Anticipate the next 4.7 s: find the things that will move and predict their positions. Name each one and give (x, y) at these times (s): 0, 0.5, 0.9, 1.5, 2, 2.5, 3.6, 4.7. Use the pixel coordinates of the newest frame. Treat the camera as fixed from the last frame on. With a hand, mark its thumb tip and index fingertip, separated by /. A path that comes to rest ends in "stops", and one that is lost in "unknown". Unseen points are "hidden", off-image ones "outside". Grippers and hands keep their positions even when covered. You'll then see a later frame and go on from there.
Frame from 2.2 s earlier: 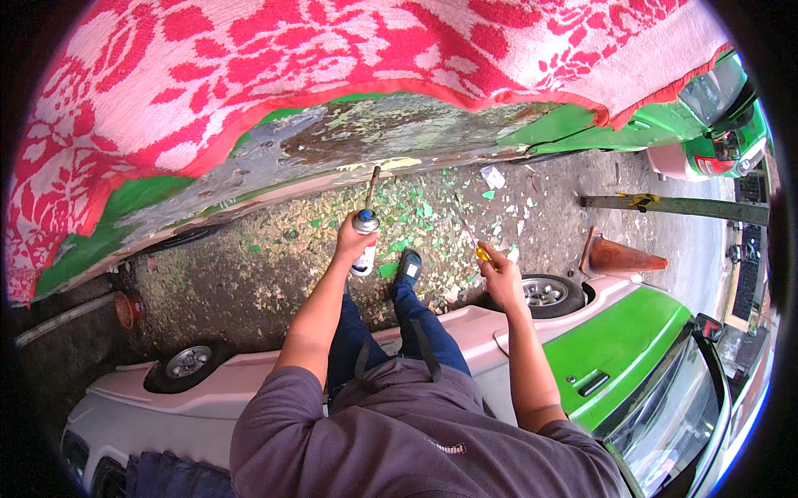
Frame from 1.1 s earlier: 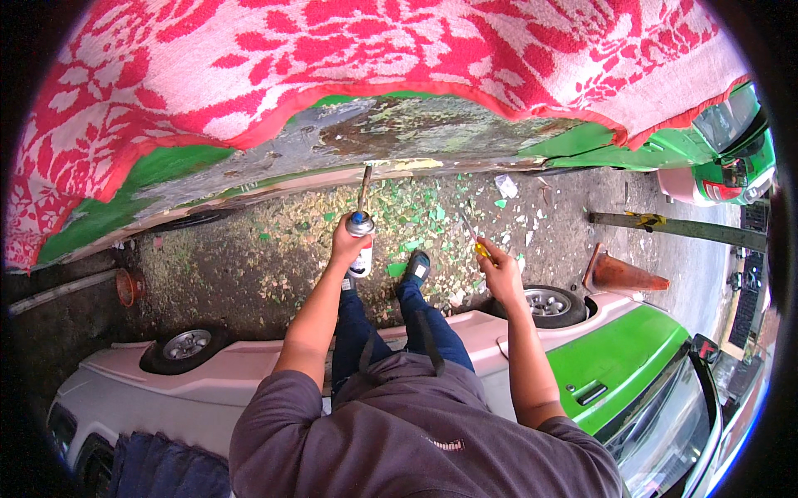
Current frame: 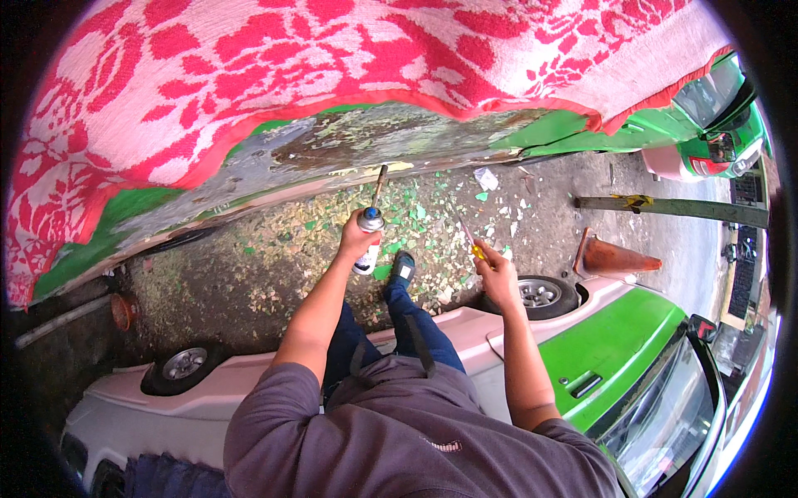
gas canister blowtorch with blue knob: (370, 227) (372, 226) (369, 227) (345, 236) (330, 238) (317, 244) (267, 255) (283, 252)
yellow-handled screwdriver: (471, 240) (473, 240) (470, 238) (458, 233) (444, 231) (422, 229) (346, 242) (364, 248)
left hand: (381, 232)/(370, 213) (383, 232)/(372, 213) (381, 234)/(369, 213) (357, 242)/(343, 223) (342, 243)/(328, 224) (330, 247)/(314, 229) (279, 256)/(265, 240) (295, 256)/(281, 239)
right hand: (477, 260)/(478, 243) (478, 260)/(479, 243) (475, 258)/(476, 241) (464, 253)/(463, 234) (451, 249)/(450, 228) (429, 248)/(428, 227) (353, 261)/(353, 239) (372, 269)/(373, 247)

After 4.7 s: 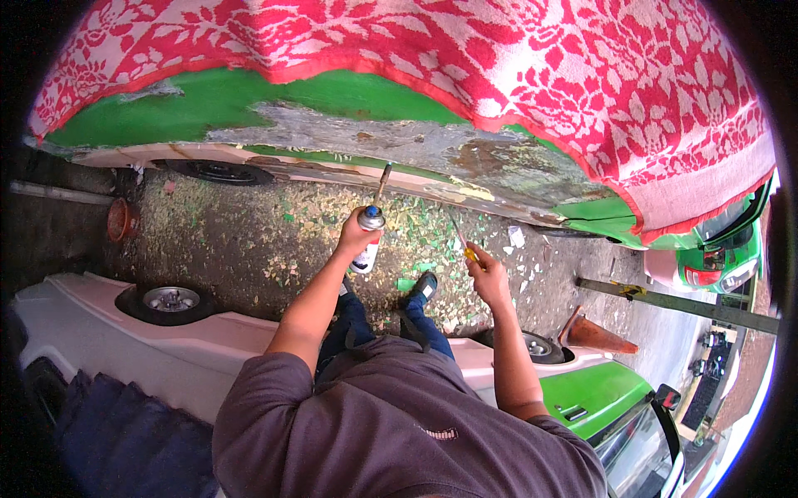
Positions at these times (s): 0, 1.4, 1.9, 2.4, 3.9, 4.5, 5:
gas canister blowtorch with blue knob: (370, 224) (346, 223) (384, 234) (434, 257) (366, 256) (285, 238) (291, 299)
yellow-handled screwdriver: (465, 244) (447, 239) (453, 236) (474, 252) (431, 235) (357, 194) (322, 212)
left hand: (382, 232)/(372, 212) (361, 230)/(352, 211) (386, 252)/(375, 221) (420, 267)/(416, 234) (376, 267)/(367, 231) (325, 240)/(296, 216) (322, 275)/(287, 288)
right hand: (469, 262)/(471, 246) (447, 259)/(454, 246) (435, 256)/(442, 259) (441, 260)/(455, 265) (400, 254)/(413, 252) (344, 224)/(356, 218) (331, 240)/(336, 228)

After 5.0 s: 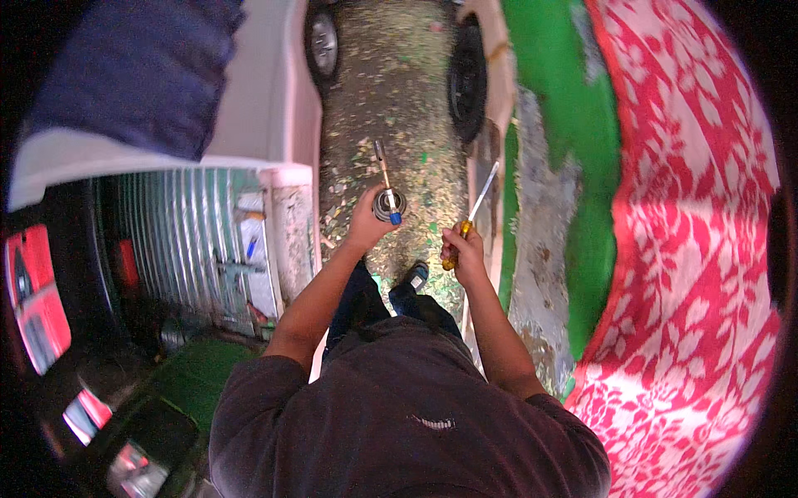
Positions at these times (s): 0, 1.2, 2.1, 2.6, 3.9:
gas canister blowtorch with blue knob: (389, 205) (241, 294) (239, 304) (233, 305) (240, 314)
yellow-handled screwdriver: (470, 218) (303, 223) (263, 237) (265, 237) (391, 193)
left hand: (402, 222)/(381, 186) (267, 276)/(250, 284) (268, 289)/(249, 296) (264, 289)/(245, 294) (319, 242)/(298, 224)
right hand: (444, 231)/(456, 234) (306, 247)/(312, 239) (271, 259)/(275, 251) (271, 259)/(277, 251) (391, 226)/(390, 210)

